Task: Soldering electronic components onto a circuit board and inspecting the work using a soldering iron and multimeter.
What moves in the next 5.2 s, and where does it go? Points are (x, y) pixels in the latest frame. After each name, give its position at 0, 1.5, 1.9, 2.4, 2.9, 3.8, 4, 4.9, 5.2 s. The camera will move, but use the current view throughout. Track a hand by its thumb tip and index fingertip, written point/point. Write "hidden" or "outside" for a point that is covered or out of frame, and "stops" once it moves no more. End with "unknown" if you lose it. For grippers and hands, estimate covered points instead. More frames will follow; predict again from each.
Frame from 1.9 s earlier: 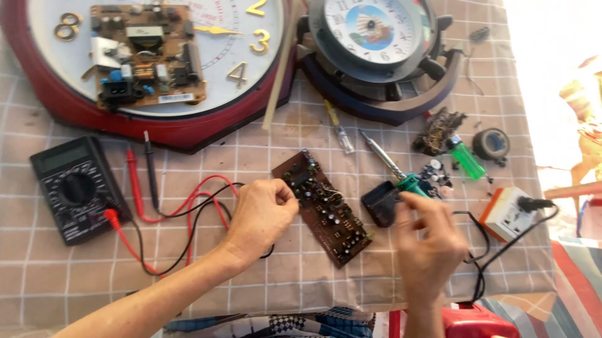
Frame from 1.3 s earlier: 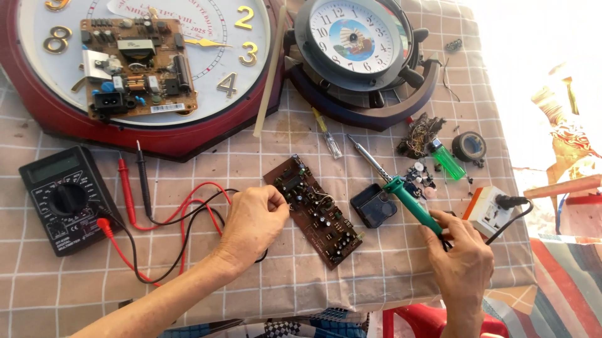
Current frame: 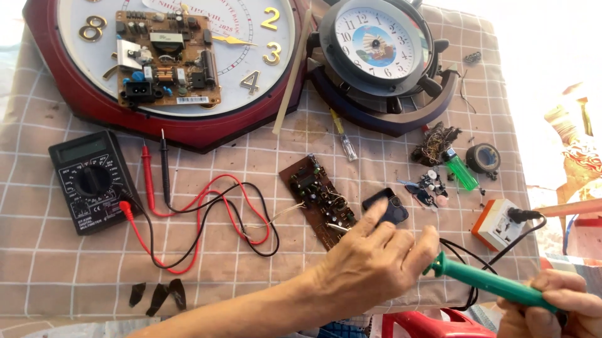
green soldering iron: (442, 266) (388, 224) (378, 223) (377, 225) (370, 230) (373, 236) stops
thin white wire: (285, 210) (299, 200) stops
left hand: (427, 247)/(431, 229) (297, 198)/(290, 202) (298, 198)/(291, 202) (298, 199)/(291, 203) (296, 198)/(289, 204) stops
right hand: (536, 300)/(551, 295) (363, 221)/(360, 220) (355, 220)/(354, 218) (353, 221)/(354, 218) (346, 226)/(350, 223) (350, 229)/(352, 227) (352, 225)/(352, 234) (351, 226)/(352, 227) (352, 227)/(352, 229)

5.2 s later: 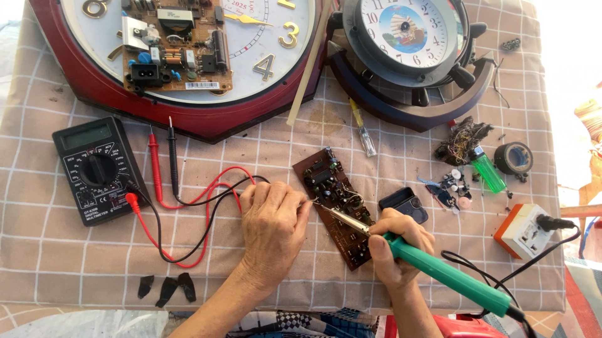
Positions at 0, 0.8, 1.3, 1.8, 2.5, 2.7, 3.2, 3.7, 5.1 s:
left hand: (310, 199)/(302, 204) (309, 199)/(301, 204) (312, 200)/(302, 204) (317, 199)/(307, 200) (317, 200)/(307, 202) (319, 201)/(306, 202) (312, 203)/(307, 193) (310, 196)/(307, 200) (312, 200)/(306, 201)

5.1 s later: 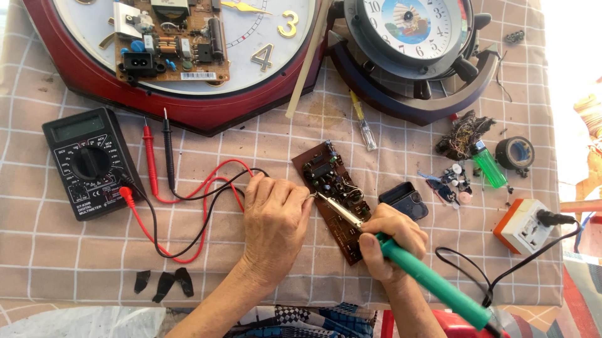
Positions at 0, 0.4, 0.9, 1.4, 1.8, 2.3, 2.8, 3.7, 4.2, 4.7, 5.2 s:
green soldering iron: (388, 247) (392, 252) (394, 251) (397, 251) (392, 248) (390, 252) (389, 252) (380, 269) (372, 270) (367, 269) (384, 255)
right hand: (365, 233)/(366, 230) (370, 239)/(368, 237) (372, 238)/(370, 235) (376, 237)/(374, 235) (371, 236)/(370, 232) (368, 239)/(368, 236) (368, 239)/(368, 235) (360, 256)/(361, 249) (350, 257)/(353, 247) (347, 252)/(346, 255) (369, 239)/(364, 247)

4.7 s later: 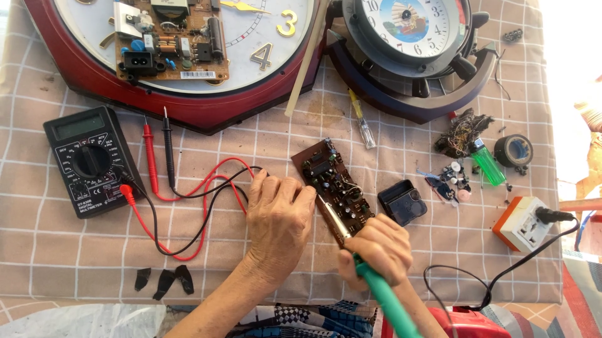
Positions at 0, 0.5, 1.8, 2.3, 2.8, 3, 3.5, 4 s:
green soldering iron: (363, 268) (381, 254) (380, 257) (374, 263) (362, 265) (373, 263) (368, 261) (380, 257)
right hand: (343, 250)/(343, 253) (365, 237)/(361, 246) (358, 241)/(358, 239) (353, 250)/(355, 239) (342, 247)/(344, 247) (353, 249)/(354, 244) (347, 245)/(348, 242) (358, 242)/(359, 238)

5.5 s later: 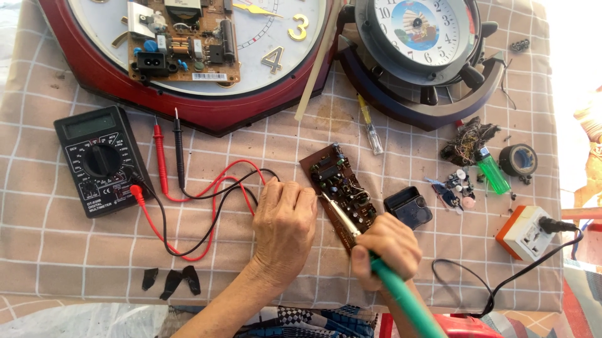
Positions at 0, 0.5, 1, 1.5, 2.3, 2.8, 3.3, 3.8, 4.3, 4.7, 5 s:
green soldering iron: (377, 264) (394, 263) (397, 268) (398, 277) (487, 209) (521, 220) (499, 214) (483, 211) (483, 224) (469, 220) (472, 217)
thin white wire: (320, 195) (320, 196) (321, 195) (310, 191) (295, 185) (299, 187) (300, 190) stops
left hand: (306, 187)/(304, 204) (301, 188)/(304, 204) (305, 187)/(306, 203) (314, 191)/(309, 201) (314, 189)/(318, 187) (322, 192)/(325, 187) (336, 233)/(328, 217) (345, 266)/(342, 250) (195, 234)/(196, 229) (242, 222)/(240, 214) (269, 213)/(269, 208)
right hand: (359, 244)/(356, 249) (371, 243)/(370, 241) (374, 245)/(370, 248) (372, 255)/(367, 254) (490, 194)/(461, 178) (500, 210)/(481, 187) (470, 202)/(478, 187) (484, 204)/(468, 188) (489, 221)/(477, 199) (479, 215)/(467, 195) (480, 212)/(468, 194)

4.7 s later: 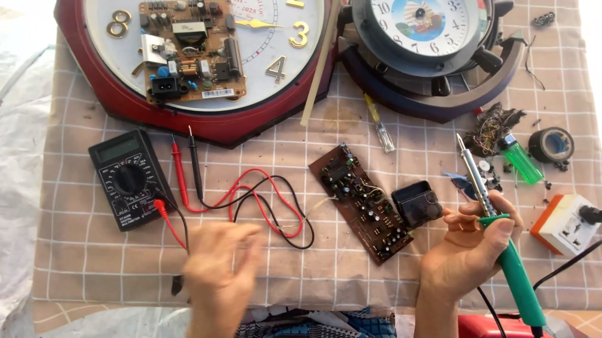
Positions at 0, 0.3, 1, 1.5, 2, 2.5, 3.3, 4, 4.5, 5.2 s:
green soldering iron: (495, 225) (498, 222) (496, 219) (491, 209) (485, 199) (478, 214) (470, 220) stops
left hand: (261, 236)/(258, 230) (287, 225)/(286, 221) (299, 233)/(302, 221) (293, 225)/(292, 214) (312, 238)/(297, 223) (307, 235)/(290, 232) (313, 202)/(296, 212) (319, 197)/(307, 204) (320, 219)/(311, 199) (301, 215)/(309, 221)
right hand: (506, 219)/(493, 197) (507, 215)/(494, 195) (506, 216)/(493, 194) (507, 209)/(486, 183) (496, 198)/(495, 191) (483, 221)/(448, 201) (333, 231)/(331, 202) stops

